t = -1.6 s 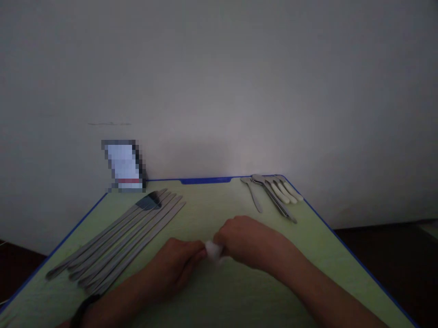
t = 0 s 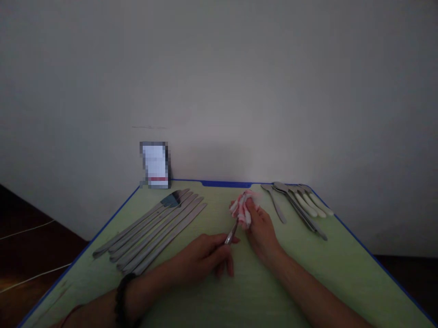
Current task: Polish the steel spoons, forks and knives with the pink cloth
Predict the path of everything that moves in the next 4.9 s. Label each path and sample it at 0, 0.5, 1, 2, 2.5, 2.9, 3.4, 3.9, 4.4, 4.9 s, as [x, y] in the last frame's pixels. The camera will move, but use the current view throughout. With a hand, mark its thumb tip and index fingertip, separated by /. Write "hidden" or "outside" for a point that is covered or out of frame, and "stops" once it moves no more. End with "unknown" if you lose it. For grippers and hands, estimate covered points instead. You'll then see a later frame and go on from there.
pink and white cloth: [242, 208] [242, 209] [244, 209] [236, 211] [236, 211] [231, 227] [227, 232] [256, 234] [250, 250] [267, 248]
steel spoon: [237, 223] [237, 221] [238, 217] [234, 214] [233, 217] [231, 234] [230, 235] [236, 231] [238, 243] [241, 243]
left hand: [232, 248]/[241, 250] [231, 248]/[224, 266] [231, 247]/[227, 263] [142, 150]/[140, 152] [148, 159]/[143, 158] unknown
right hand: [247, 197]/[236, 205] [246, 198]/[235, 204] [247, 198]/[235, 207] [236, 199]/[231, 209] [236, 200]/[229, 209] [223, 218]/[226, 230] [229, 236]/[234, 233] [250, 239]/[261, 245] [240, 255]/[251, 260] [257, 252]/[266, 259]

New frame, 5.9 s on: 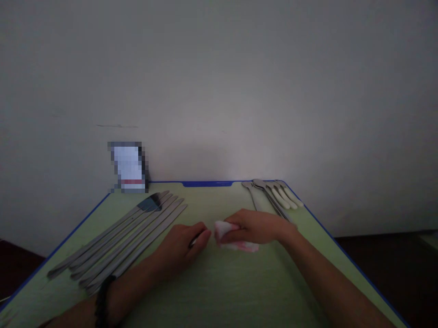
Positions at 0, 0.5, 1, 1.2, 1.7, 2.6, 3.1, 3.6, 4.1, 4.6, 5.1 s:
pink and white cloth: [229, 234] [224, 233] [246, 227] [230, 233] [244, 231] [227, 250] [236, 237] [240, 236] [247, 233] [230, 243] [224, 233]
steel spoon: [214, 233] [209, 229] [219, 225] [213, 229] [219, 230] [213, 238] [214, 231] [216, 230] [220, 229] [213, 235] [211, 228]
left hand: [209, 231]/[203, 245] [201, 221]/[194, 240] [202, 218]/[196, 238] [203, 220]/[195, 239] [204, 223]/[194, 241] [210, 233]/[200, 249] [204, 219]/[197, 243] [204, 218]/[199, 242] [203, 215]/[200, 242] [207, 223]/[196, 245] [201, 214]/[198, 239]
right hand: [223, 240]/[234, 242] [213, 237]/[230, 242] [233, 227]/[252, 236] [219, 235]/[240, 241] [228, 231]/[241, 235] [215, 246]/[231, 252] [224, 236]/[240, 245] [226, 235]/[240, 245] [234, 231]/[244, 241] [219, 240]/[236, 248] [217, 234]/[227, 237]

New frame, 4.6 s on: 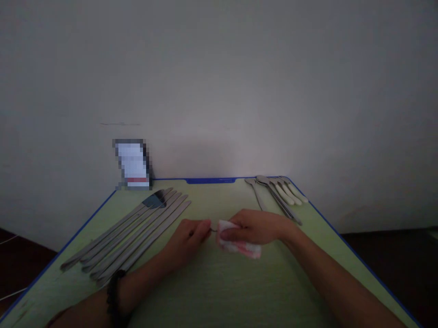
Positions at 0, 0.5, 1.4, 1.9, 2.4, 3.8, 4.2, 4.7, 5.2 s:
pink and white cloth: [234, 239] [228, 229] [230, 229] [246, 217] [221, 225] [230, 209] [225, 210] [233, 204] [232, 205]
steel spoon: [217, 231] [215, 224] [216, 223] [218, 213] [197, 204] [216, 217] [214, 218] [220, 211] [219, 215]
left hand: [211, 220]/[200, 241] [205, 210]/[202, 235] [202, 208]/[200, 229] [198, 200]/[201, 215] [197, 198]/[202, 204] [214, 226]/[217, 234] [214, 224]/[216, 231] [214, 223]/[219, 229] [215, 226]/[218, 235]
right hand: [223, 236]/[240, 244] [221, 230]/[231, 234] [227, 227]/[234, 232] [237, 216]/[249, 223] [215, 213]/[214, 226] [224, 204]/[223, 206] [223, 202]/[220, 204] [233, 193]/[228, 201] [230, 203]/[227, 198]

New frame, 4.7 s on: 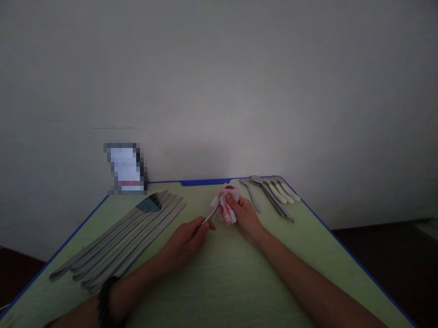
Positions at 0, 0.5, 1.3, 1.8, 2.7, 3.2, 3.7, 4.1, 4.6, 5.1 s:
pink and white cloth: [227, 204] [225, 205] [212, 196] [214, 193] [212, 200] [222, 189] [210, 199] [217, 194] [214, 198] [206, 188]
steel spoon: [214, 212] [213, 216] [206, 207] [207, 209] [208, 213] [211, 208] [207, 211] [209, 209] [206, 212] [199, 199]
left hand: [208, 224]/[213, 230] [209, 227]/[212, 235] [205, 218]/[210, 227] [206, 220]/[211, 228] [208, 224]/[209, 234] [208, 225]/[207, 236] [208, 223]/[203, 238] [206, 219]/[197, 240] [209, 222]/[199, 241] [200, 206]/[204, 216]
right hand: [226, 194]/[222, 202] [224, 203]/[220, 198] [213, 188]/[209, 191] [218, 182]/[212, 190] [212, 193]/[209, 201] [222, 180]/[218, 188] [213, 189]/[211, 201] [219, 186]/[215, 195] [215, 189]/[212, 200] [208, 182]/[209, 189]

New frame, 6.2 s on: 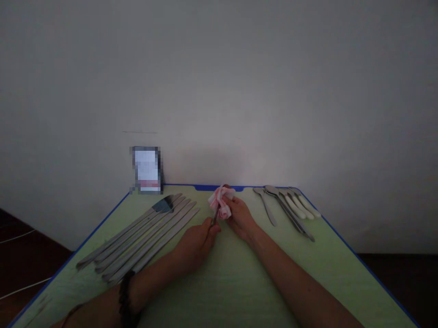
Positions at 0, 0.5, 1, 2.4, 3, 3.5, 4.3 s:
pink and white cloth: [221, 201] [251, 223] [240, 231] [233, 185] [229, 186] [213, 204] [215, 201]
steel spoon: [216, 214] [233, 229] [226, 233] [219, 209] [217, 210] stops
left hand: [217, 226]/[217, 234] [220, 230]/[220, 245] [218, 234]/[214, 248] [218, 223]/[217, 240] stops
right hand: [221, 195]/[219, 196] [251, 221]/[253, 221] [250, 232]/[251, 237] [229, 179]/[229, 188] [228, 181]/[227, 190] [216, 192]/[213, 207] [219, 191]/[216, 205]

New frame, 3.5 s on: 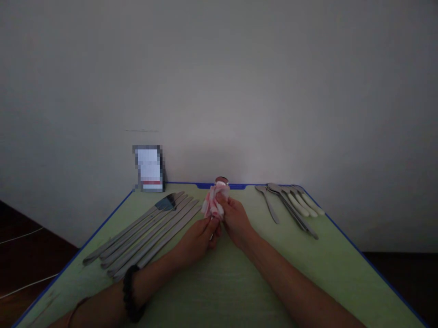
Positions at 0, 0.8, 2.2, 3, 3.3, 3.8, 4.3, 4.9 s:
pink and white cloth: [216, 201] [217, 199] [222, 194] [218, 196] [233, 184] [222, 194] [231, 189] [240, 227]
steel spoon: [215, 210] [217, 208] [218, 210] [217, 210] [221, 207] [217, 210] [219, 208] [228, 231]
left hand: [220, 216]/[219, 235] [220, 219]/[219, 237] [221, 222]/[220, 239] [221, 221]/[220, 237] [221, 222]/[219, 239] [222, 225]/[220, 240] [222, 221]/[221, 238] [224, 233]/[222, 243]
right hand: [218, 190]/[215, 205] [221, 189]/[218, 203] [225, 186]/[222, 196] [219, 188]/[218, 198] [231, 180]/[227, 184] [222, 187]/[223, 197] [227, 184]/[226, 191] [246, 231]/[250, 235]

